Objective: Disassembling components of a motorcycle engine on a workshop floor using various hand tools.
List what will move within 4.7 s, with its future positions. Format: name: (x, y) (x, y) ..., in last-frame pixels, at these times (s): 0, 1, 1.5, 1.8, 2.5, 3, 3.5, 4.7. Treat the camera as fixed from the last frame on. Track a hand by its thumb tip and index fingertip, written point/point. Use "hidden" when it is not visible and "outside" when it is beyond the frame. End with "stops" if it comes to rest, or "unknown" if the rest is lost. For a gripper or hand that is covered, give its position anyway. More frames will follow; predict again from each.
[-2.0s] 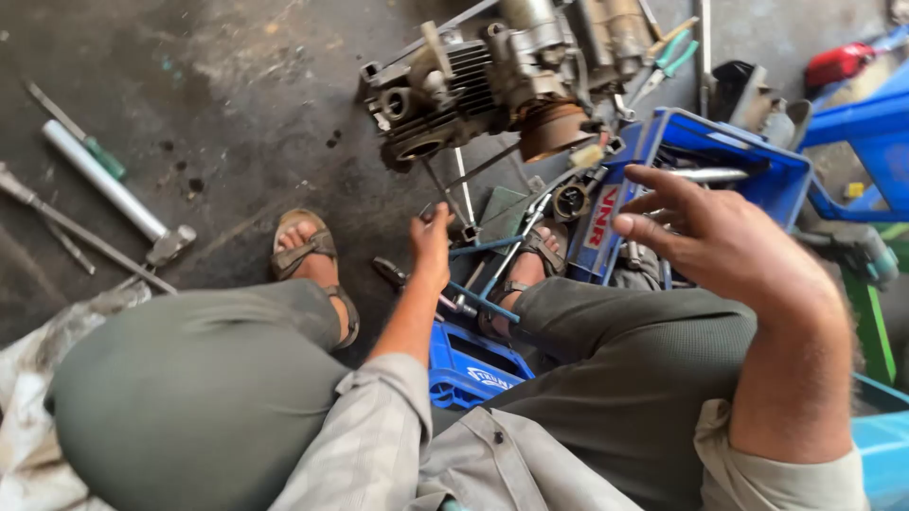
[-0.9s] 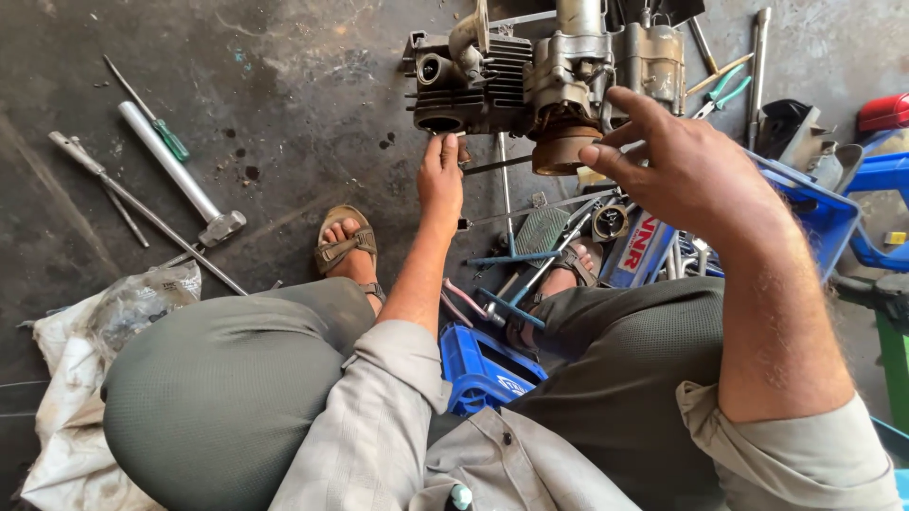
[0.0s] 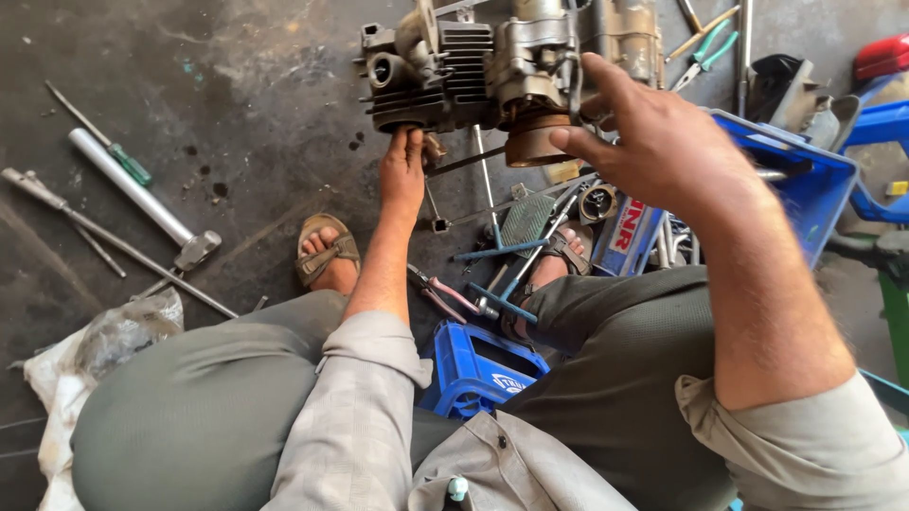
left hand: (421, 131)/(423, 133) (428, 124)/(433, 147) (421, 124)/(435, 136) (421, 124)/(441, 141) (418, 141)/(442, 176) (411, 132)/(442, 152) (414, 117)/(439, 141) (417, 113)/(438, 145)
right hand: (558, 138)/(594, 53) (541, 132)/(586, 34) (513, 107)/(556, 1) (518, 123)/(554, 3) (514, 127)/outside (519, 110)/outside (518, 99)/outside (778, 192)/(745, 163)

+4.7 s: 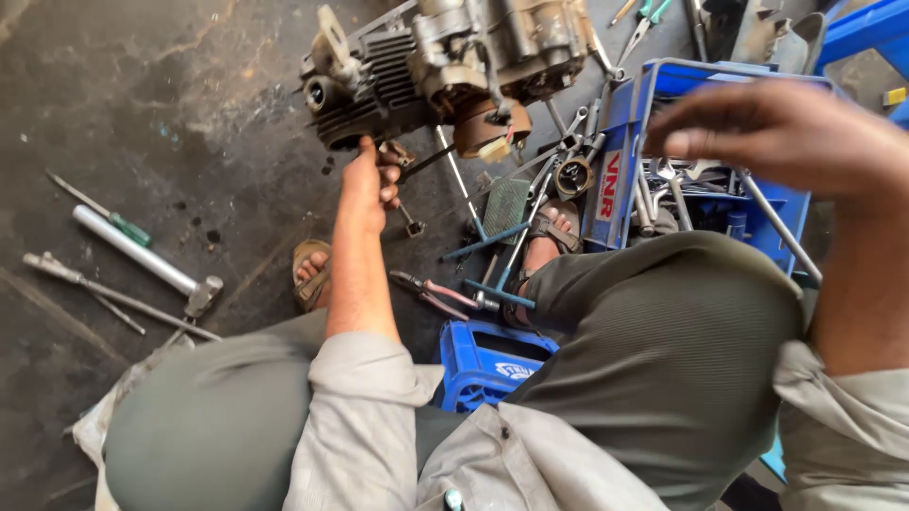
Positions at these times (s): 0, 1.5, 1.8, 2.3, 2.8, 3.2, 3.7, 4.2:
L-shaped hex key: hidden (382, 194) (393, 199) (396, 193) (399, 187) (375, 167) (399, 193) (403, 196)
silver ring spanner: (592, 119) (596, 124) (628, 169) (871, 157) (421, 247) (416, 243) (406, 229) (405, 233)
left hand: (364, 138)/(389, 163) (375, 145)/(391, 155) (379, 149)/(392, 151) stops
right hand: (671, 149)/(645, 127) (593, 152)/(582, 141) (681, 167)/(676, 165) (795, 224)/(789, 211) (430, 272)/(426, 277) (420, 259)/(414, 264) (402, 238)/(392, 245) (394, 224)/(384, 229)

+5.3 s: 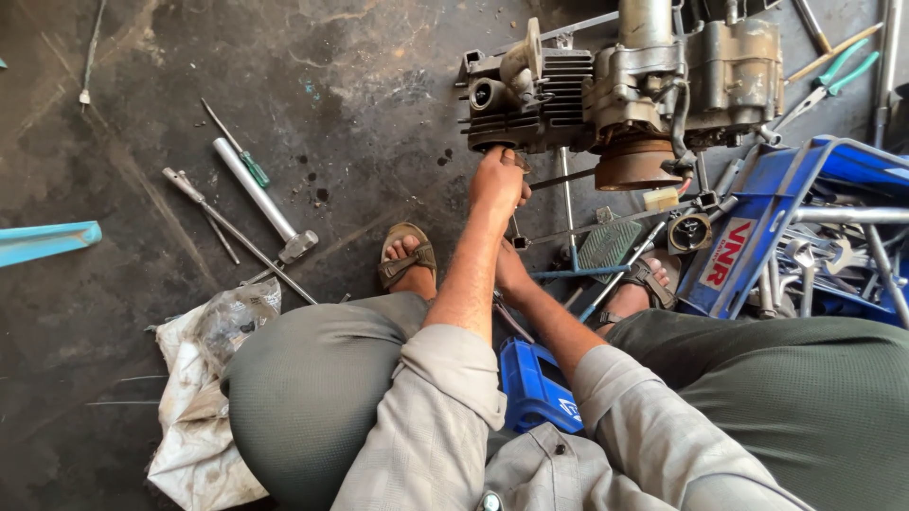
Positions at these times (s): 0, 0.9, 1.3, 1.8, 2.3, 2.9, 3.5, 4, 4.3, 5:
L-shaped hex key: hidden hidden hidden (516, 202) (513, 202) (502, 188) (509, 192) hidden hidden hidden
left hand: (511, 149)/(522, 157) (513, 151)/(512, 147) (509, 151)/(510, 144) (509, 151)/(511, 153) (507, 146)/(511, 152) (570, 1)/(539, 19) (548, 13)/(535, 45) (554, 11)/(540, 39) (548, 23)/(530, 33) (513, 159)/(529, 161)
right hand: (481, 234)/(469, 236) (471, 235)/(467, 229) (495, 222)/(484, 222) (500, 223)/(475, 232) (499, 226)/(470, 253) (501, 232)/(476, 257) (508, 235)/(488, 265) (501, 234)/(479, 243) (465, 254)/(471, 239) (469, 247)/(479, 229)

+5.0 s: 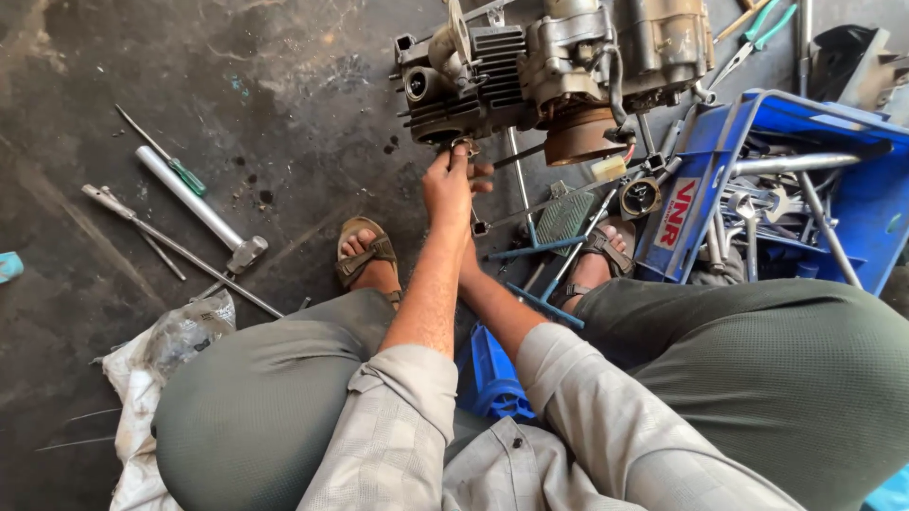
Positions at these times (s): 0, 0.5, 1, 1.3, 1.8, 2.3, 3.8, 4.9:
L-shaped hex key: hidden hidden hidden hidden hidden (459, 175) (480, 155) (471, 132)
silver ring spanner: hidden hidden (689, 184) (663, 140) (659, 115) (659, 115) hidden hidden
T-handle socket wrench with blue grip: (525, 203) (525, 203) (525, 203) (525, 203) (525, 203) (520, 178) (503, 263) (502, 270)
left hand: (459, 144)/(476, 144) (471, 135)/(482, 149) (457, 120)/(479, 131) (451, 125)/(473, 134) (446, 123)/(465, 136) (453, 128)/(470, 139) (482, 109)/(494, 126) outside
right hand: (429, 238)/(437, 218) (448, 272)/(455, 260) (654, 209)/(660, 223) (646, 168)/(656, 161) (680, 135)/(682, 136) (513, 225)/(535, 202) (532, 326)/(539, 306) (500, 307)/(523, 293)

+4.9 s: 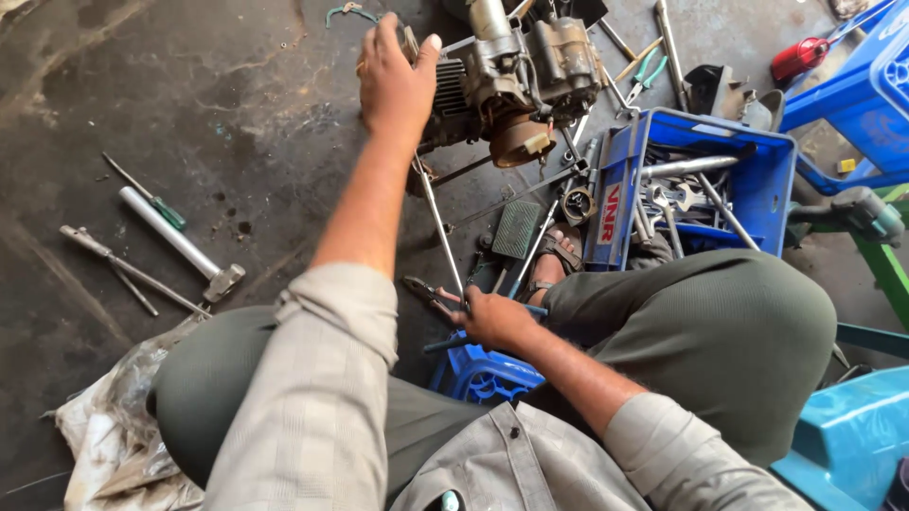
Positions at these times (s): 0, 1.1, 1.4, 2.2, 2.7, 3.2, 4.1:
T-handle socket wrench with blue grip: (449, 255) (419, 240) (423, 231) (442, 263) (448, 262) (435, 233) (433, 218)
left hand: (432, 40)/(389, 15) (416, 41)/(414, 59) (418, 41)/(415, 59) (427, 185)/(426, 169) (432, 181)/(421, 167) (432, 36)/(420, 37) (418, 39)/(410, 46)
right hand: (454, 310)/(474, 300) (433, 317)/(457, 327) (465, 339)/(470, 307) (464, 329)/(481, 287) (479, 305)/(470, 316) (477, 300)/(467, 315) (466, 296)/(477, 316)

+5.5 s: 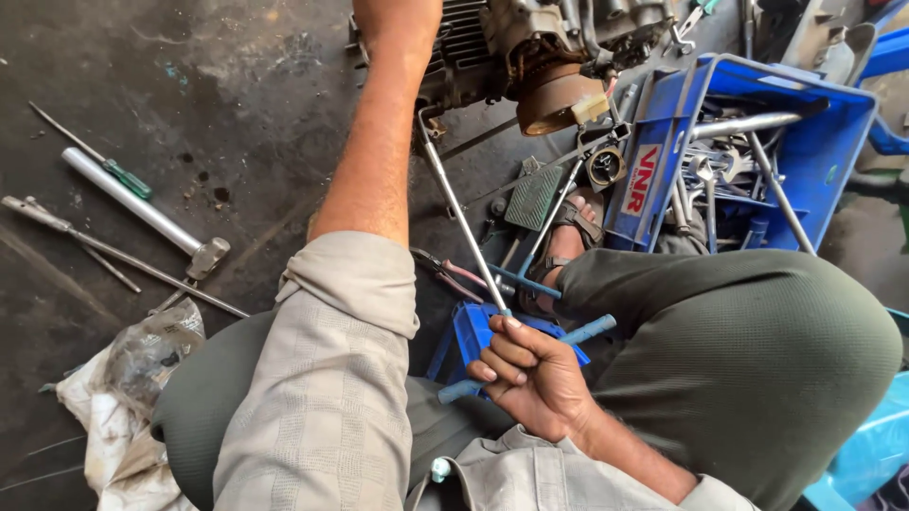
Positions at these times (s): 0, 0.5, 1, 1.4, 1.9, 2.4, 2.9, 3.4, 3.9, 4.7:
L-shaped hex key: (420, 119) (421, 121) (427, 125) (439, 137) (454, 151) (469, 164) (469, 164) (428, 170) (379, 178) (408, 152)
T-handle socket wrench with blue grip: (476, 255) (487, 257) (497, 260) (522, 244) (532, 249) (562, 267) (558, 221) (559, 210) (565, 227) (550, 270)
left hand: outside outside outside (443, 10)/(439, 29) (374, 62)/(366, 54) (394, 184)/(388, 183) (454, 177)/(449, 172) (430, 176)/(429, 178) (384, 170)/(377, 169) (422, 135)/(419, 132)
right hand: (512, 316)/(503, 327) (522, 311)/(512, 321) (524, 307)/(520, 318) (585, 209)/(582, 251) (605, 245)/(566, 266) (578, 260)/(569, 258) (577, 241)/(550, 251) (579, 233)/(550, 242) (586, 240)/(566, 255) (573, 266)/(544, 263)

